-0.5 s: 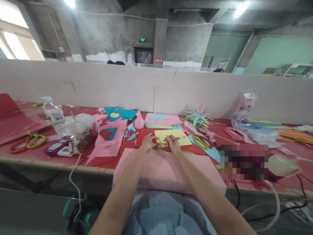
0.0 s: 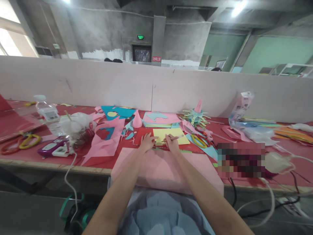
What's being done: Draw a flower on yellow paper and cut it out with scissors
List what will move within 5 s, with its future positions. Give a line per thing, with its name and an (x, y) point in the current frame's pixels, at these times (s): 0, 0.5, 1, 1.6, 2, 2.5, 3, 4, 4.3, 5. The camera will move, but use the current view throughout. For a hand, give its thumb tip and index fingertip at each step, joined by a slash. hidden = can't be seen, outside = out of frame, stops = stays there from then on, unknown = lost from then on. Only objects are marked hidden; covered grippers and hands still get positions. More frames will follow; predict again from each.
right hand: (166, 134)/(166, 140) (165, 134)/(167, 140) (163, 137)/(166, 142) (162, 139)/(165, 142) (162, 139)/(165, 143) (162, 139)/(164, 143) (162, 138)/(165, 142) (163, 138)/(166, 142) (165, 136)/(168, 141) (163, 137)/(165, 142)

